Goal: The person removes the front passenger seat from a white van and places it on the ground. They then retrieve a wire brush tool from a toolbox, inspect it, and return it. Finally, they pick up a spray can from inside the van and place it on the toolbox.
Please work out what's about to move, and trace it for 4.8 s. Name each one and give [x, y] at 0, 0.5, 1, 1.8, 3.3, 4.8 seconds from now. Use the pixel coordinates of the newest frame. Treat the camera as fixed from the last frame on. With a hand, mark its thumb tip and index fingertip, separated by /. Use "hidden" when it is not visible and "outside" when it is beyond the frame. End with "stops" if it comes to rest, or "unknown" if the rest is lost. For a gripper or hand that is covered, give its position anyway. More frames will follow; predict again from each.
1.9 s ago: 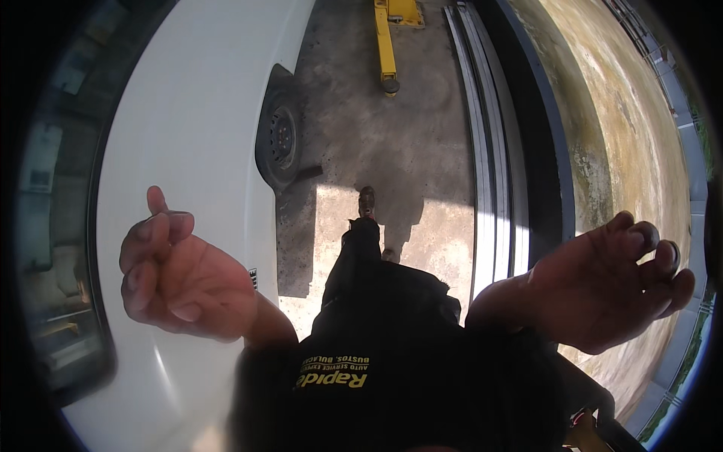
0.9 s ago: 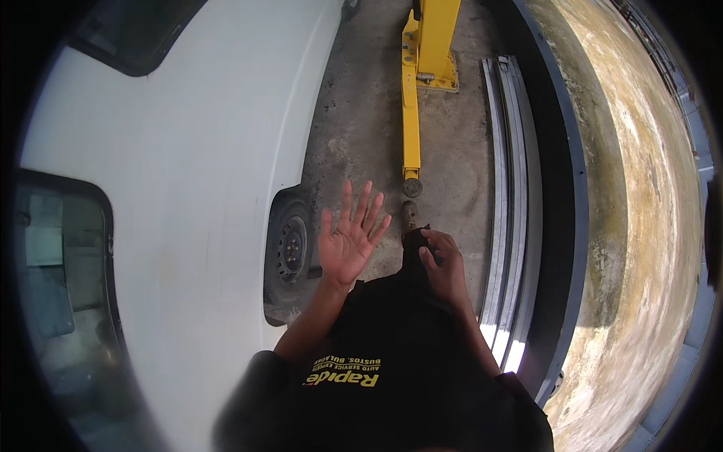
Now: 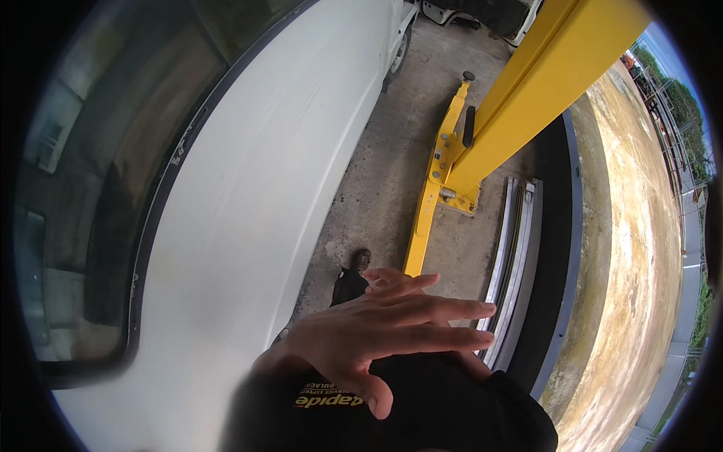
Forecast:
left hand: [366, 417]/[471, 327] [385, 138]/[386, 129] [414, 45]/[415, 47] outside [369, 1]/[365, 6] outside
right hand: [376, 292]/[374, 277] [405, 161]/[407, 154] [447, 55]/[447, 57] outside/[439, 2] outside outside

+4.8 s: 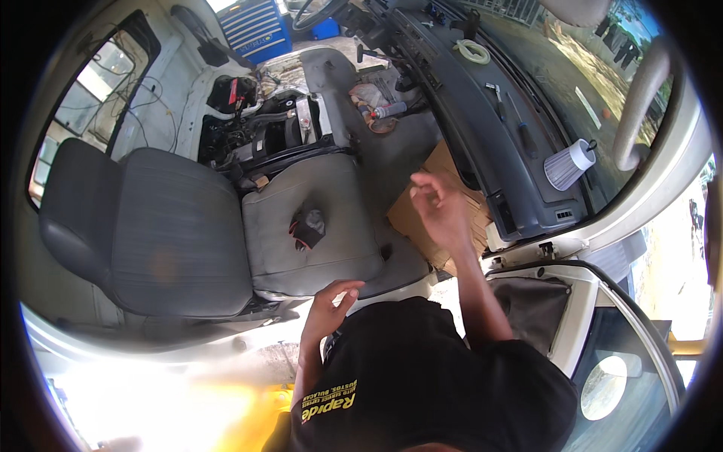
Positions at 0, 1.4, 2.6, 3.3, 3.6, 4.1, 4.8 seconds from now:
left hand: [350, 293]/[359, 284] [275, 296]/[286, 295] [128, 276]/[107, 275] [146, 292]/[138, 275] [148, 296]/[143, 276] [151, 302]/[153, 287] [168, 291]/[171, 276]
right hand: [415, 193]/[415, 181] [336, 301]/[326, 292] [349, 290]/[344, 276] [355, 296]/[354, 273] [354, 292]/[354, 270] [345, 291]/[350, 263] [339, 304]/[345, 279]

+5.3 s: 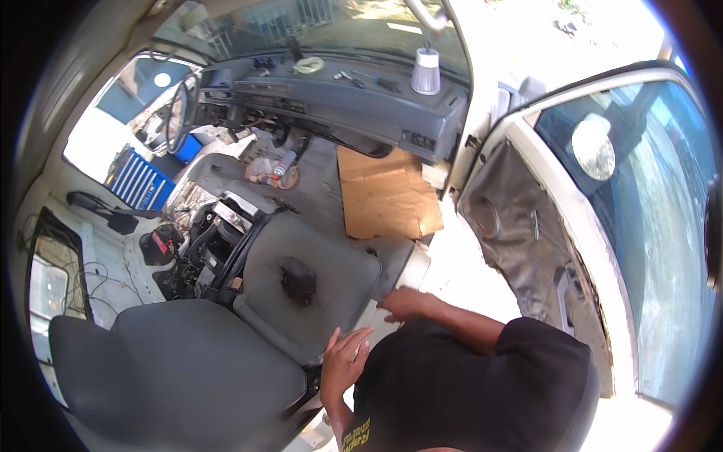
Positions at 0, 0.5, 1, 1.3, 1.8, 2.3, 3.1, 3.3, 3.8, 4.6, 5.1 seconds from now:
left hand: [365, 341]/[367, 328] [345, 331]/[348, 322] [353, 334]/[354, 325] [353, 341]/[355, 332] [354, 343]/[356, 333] [363, 346]/[363, 335] [371, 351]/[356, 333] [383, 354]/[370, 342] [432, 391]/[423, 389] [371, 357]/[362, 351] [362, 342]/[352, 335]
right hand: [388, 323]/[381, 309] [419, 301]/[416, 287] [400, 319]/[395, 306] [392, 336]/[388, 323] [391, 332]/[387, 320] [396, 332]/[388, 319] [392, 332]/[377, 323] [395, 327]/[380, 323] [396, 335]/[381, 337] [333, 297]/[325, 289] [375, 303]/[345, 293]

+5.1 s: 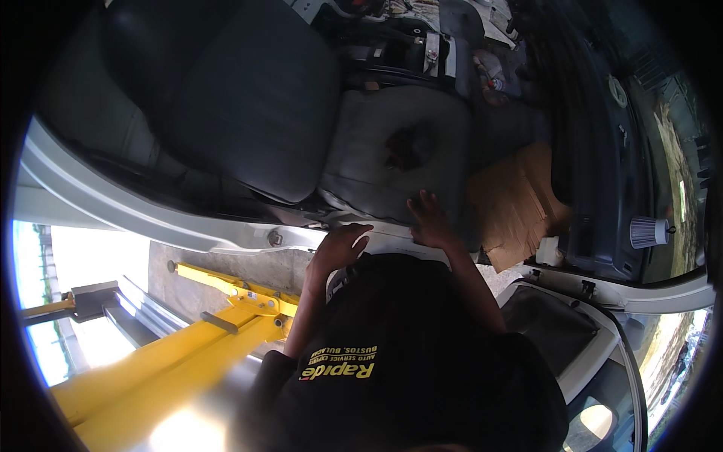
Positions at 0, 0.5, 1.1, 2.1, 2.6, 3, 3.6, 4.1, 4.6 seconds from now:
left hand: [368, 239]/[372, 226] [368, 235]/[371, 211] [360, 235]/[369, 214] outside outside outside [327, 345]/[335, 329] [348, 395]/[351, 385] [365, 407]/[370, 395]
right hand: [410, 233]/[410, 200] [411, 232]/[411, 201] [448, 272]/[457, 263] [323, 373]/[323, 371] [310, 368]/[311, 365] [309, 354]/[311, 351] [267, 313]/[265, 306] [277, 349]/[277, 344] [258, 382]/[259, 378]

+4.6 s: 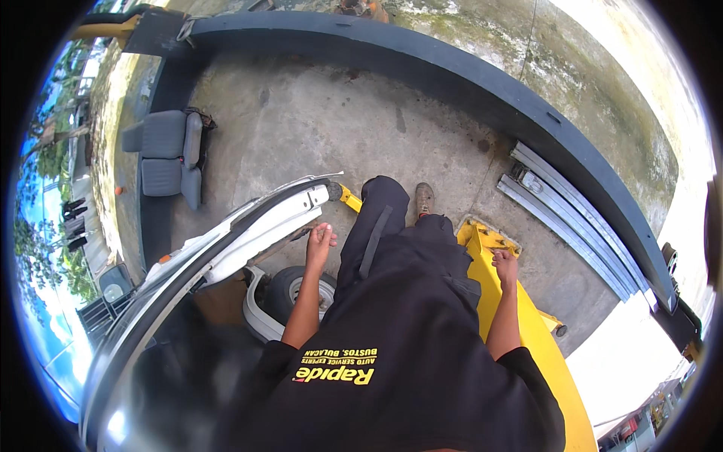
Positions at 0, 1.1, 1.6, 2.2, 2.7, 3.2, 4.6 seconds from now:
white van passenger door: [209, 260] [171, 260] [152, 231] [221, 330] [212, 341] [212, 341] hidden
left hand: [329, 224]/[329, 224] [366, 207]/[369, 220] [312, 204]/[336, 212] [357, 328]/[374, 324] [292, 285]/[297, 285] [243, 228]/[249, 227] [162, 251]/[166, 250]
right hand: [496, 250]/[493, 251] [366, 49]/[365, 49] [307, 23]/[307, 25] [261, 75]/[261, 77] [214, 116]/[216, 116] [206, 123]/[209, 122] [152, 227]/[155, 227]

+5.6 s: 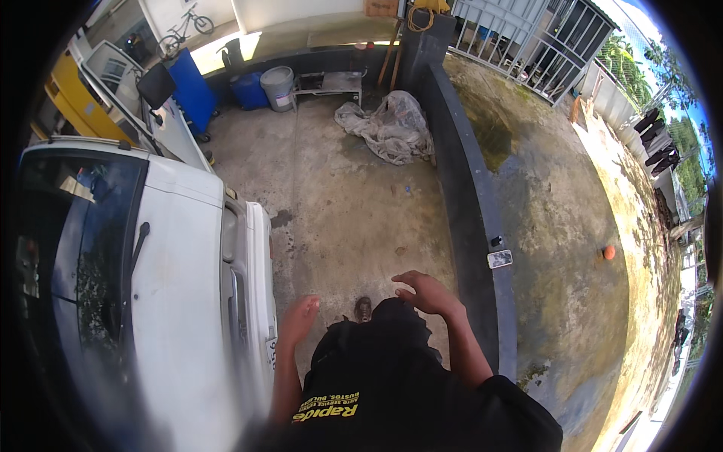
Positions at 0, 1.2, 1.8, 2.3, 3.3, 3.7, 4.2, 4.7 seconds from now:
white van driver door: [147, 107] [147, 107] [146, 99] [140, 105] [108, 101] stops
green and pink rag: hidden [169, 60] [169, 60] [169, 60] [168, 66] [145, 65] [147, 73] [147, 73]
left hand: [317, 303]/[317, 299] [232, 124]/[231, 124] [161, 81]/[158, 79] [147, 109]/[144, 107] [152, 97]/[149, 98] [147, 87]/[146, 93] [150, 70]/[150, 73] [158, 73]/[156, 81]
right hand: [399, 293]/[395, 279] [296, 77]/[293, 80] [267, 47]/[267, 49] [205, 46]/[204, 48] [171, 63]/[172, 64] [149, 57]/[149, 60] [167, 55]/[169, 55] [179, 52]/[181, 52]

